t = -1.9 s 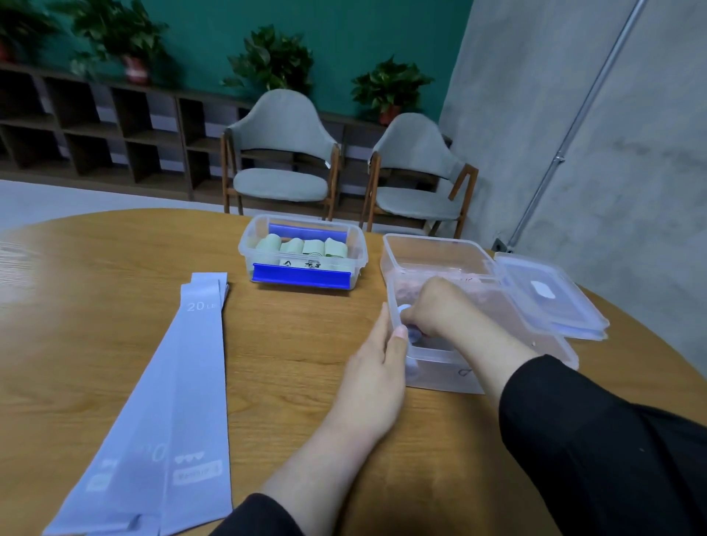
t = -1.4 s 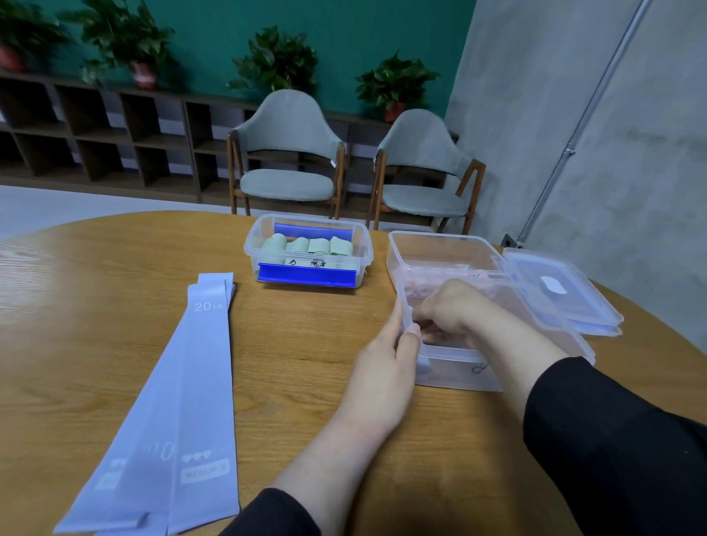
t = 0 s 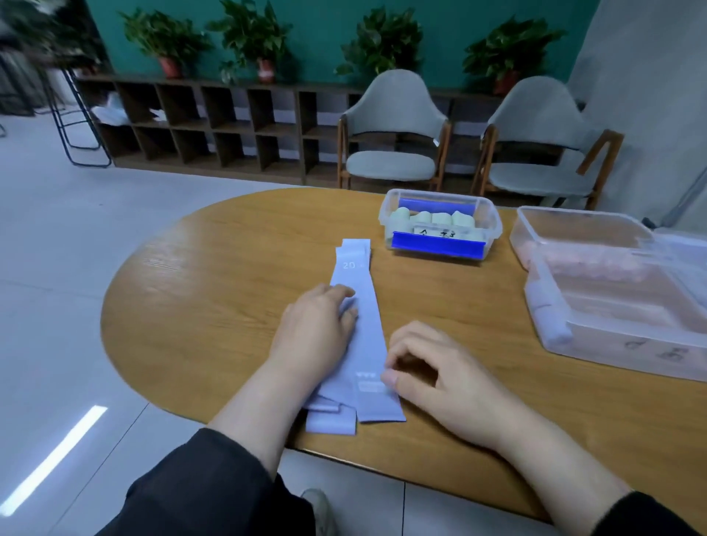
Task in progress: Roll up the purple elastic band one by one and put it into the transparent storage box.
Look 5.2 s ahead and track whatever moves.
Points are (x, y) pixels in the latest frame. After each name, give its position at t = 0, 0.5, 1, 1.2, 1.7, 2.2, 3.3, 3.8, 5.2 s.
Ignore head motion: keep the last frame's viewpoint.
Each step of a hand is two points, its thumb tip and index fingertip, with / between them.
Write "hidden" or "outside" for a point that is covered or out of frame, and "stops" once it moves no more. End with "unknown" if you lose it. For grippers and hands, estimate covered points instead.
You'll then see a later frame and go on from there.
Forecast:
purple elastic band: (366, 332) (386, 336) (448, 350) (480, 350) (502, 356) (497, 351) (495, 348) stops
left hand: (350, 311)/(350, 294) (379, 296)/(372, 282) (450, 359)/(420, 329) (473, 344)/(451, 310) (510, 409)/(493, 407) (504, 449)/(494, 445) (498, 424)/(482, 426) (493, 427)/(484, 417) (491, 420)/(484, 401)
right hand: (382, 379)/(391, 376) (455, 373)/(434, 360) (534, 418)/(527, 420) (537, 437)/(519, 434) (529, 464)/(530, 447) (530, 452)/(534, 457) (523, 436)/(520, 439) (519, 430)/(513, 432) (518, 423)/(506, 413)

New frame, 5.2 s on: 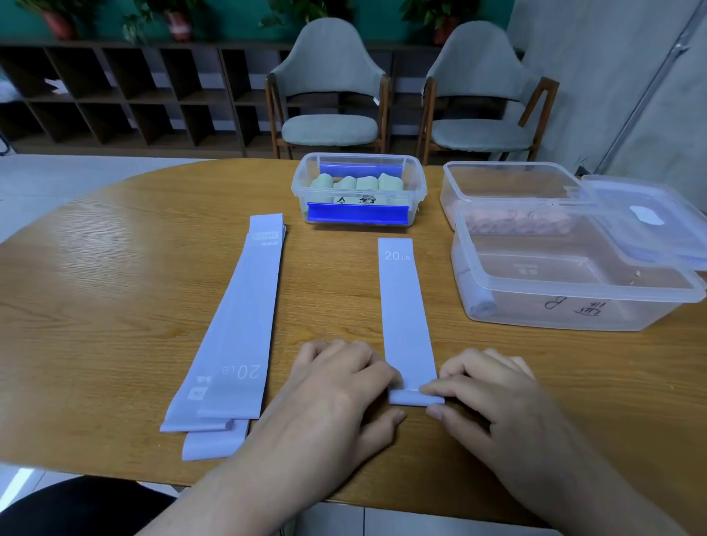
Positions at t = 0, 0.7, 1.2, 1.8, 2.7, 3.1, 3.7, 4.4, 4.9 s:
purple elastic band: (405, 326) (408, 326) (405, 328) (406, 328) (406, 332) (406, 334) (406, 338) (408, 341) (408, 346)
left hand: (402, 411)/(399, 388) (398, 400)/(399, 385) (397, 392)/(396, 389) (390, 389)/(393, 383) (396, 392)/(394, 378) (396, 391)/(394, 380) (393, 397)/(391, 378) (391, 387)/(395, 376) (390, 391)/(393, 373)
right hand: (433, 410)/(422, 398) (434, 404)/(421, 391) (433, 395)/(418, 394) (432, 387)/(416, 384) (428, 392)/(414, 385) (426, 394)/(416, 384) (430, 390)/(416, 380) (427, 398)/(417, 380) (426, 400)/(419, 381)

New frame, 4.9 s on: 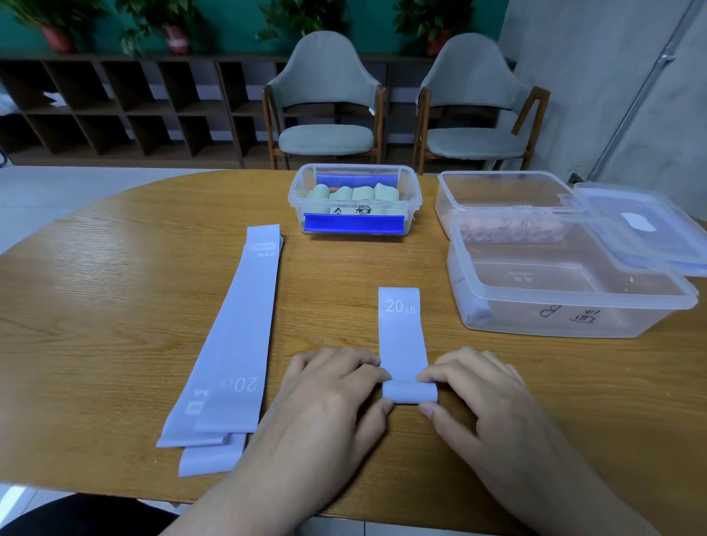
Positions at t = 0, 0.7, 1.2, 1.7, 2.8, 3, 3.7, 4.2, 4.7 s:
purple elastic band: (404, 356) (405, 358) (405, 363) (404, 366) (408, 374) (408, 375) (409, 381) stops

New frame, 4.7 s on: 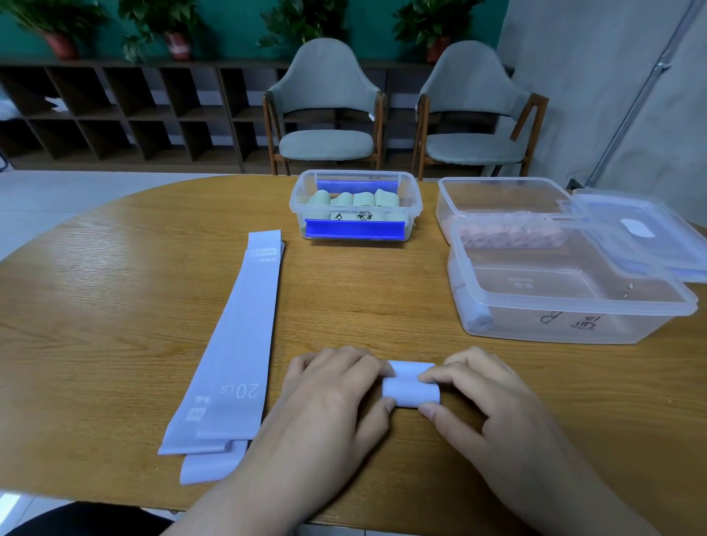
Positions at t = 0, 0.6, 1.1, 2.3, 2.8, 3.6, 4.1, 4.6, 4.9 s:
purple elastic band: (411, 388) (411, 373) (409, 357) (513, 286) (500, 301) (501, 307) (502, 307) (514, 303) (517, 308)
left hand: (392, 398)/(395, 379) (398, 368)/(401, 362) (408, 366)/(406, 340) (472, 341)/(468, 283) (483, 338)/(471, 278) (482, 337)/(471, 276) (479, 337)/(468, 275) (466, 319)/(464, 277) (503, 307)/(490, 278)
right hand: (422, 410)/(417, 390) (427, 373)/(420, 377) (414, 379)/(403, 344) (518, 288)/(542, 286) (499, 295)/(531, 286) (502, 294)/(533, 288) (503, 295)/(533, 289) (505, 296)/(510, 284) (507, 309)/(501, 295)

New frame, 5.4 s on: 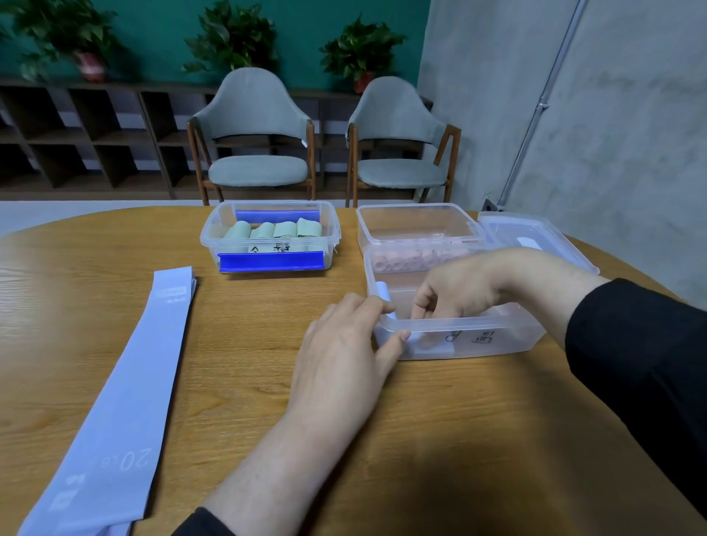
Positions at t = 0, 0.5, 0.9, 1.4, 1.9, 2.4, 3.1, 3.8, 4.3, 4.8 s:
purple elastic band: (141, 386) (141, 386) (141, 386) (141, 386) (152, 391) (127, 358) (230, 336) (299, 394) (304, 384) (297, 390)
left hand: (405, 331)/(393, 309) (408, 331)/(394, 299) (396, 316)/(387, 287) (163, 309)/(183, 302) (119, 393)/(132, 376) (94, 384)/(110, 422) (81, 114)/(99, 168) (268, 360)/(275, 338) (273, 358)/(283, 322) (304, 524)/(287, 521)
right hand: (420, 348)/(414, 338) (420, 332)/(413, 331) (416, 307)/(427, 317) (221, 353)/(219, 362) (111, 527)/(122, 498) (112, 406)/(87, 416) (199, 411)/(194, 378) (309, 415)/(313, 357) (306, 420)/(304, 365) outside/(321, 521)

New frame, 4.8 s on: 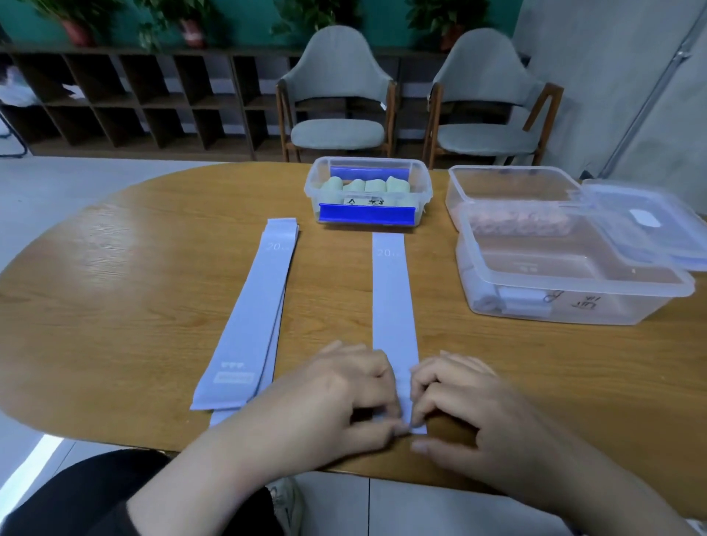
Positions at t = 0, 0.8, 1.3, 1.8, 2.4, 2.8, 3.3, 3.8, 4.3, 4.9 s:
left hand: (409, 426)/(392, 423) (387, 411)/(383, 412) (383, 406)/(377, 409) (379, 402)/(370, 400) (377, 390)/(364, 399) (381, 397)/(374, 388) (378, 388)/(368, 391) (379, 385)/(377, 382) (378, 376)/(379, 374) (378, 379)/(379, 376)
right hand: (409, 440)/(419, 429) (412, 411)/(412, 420) unknown

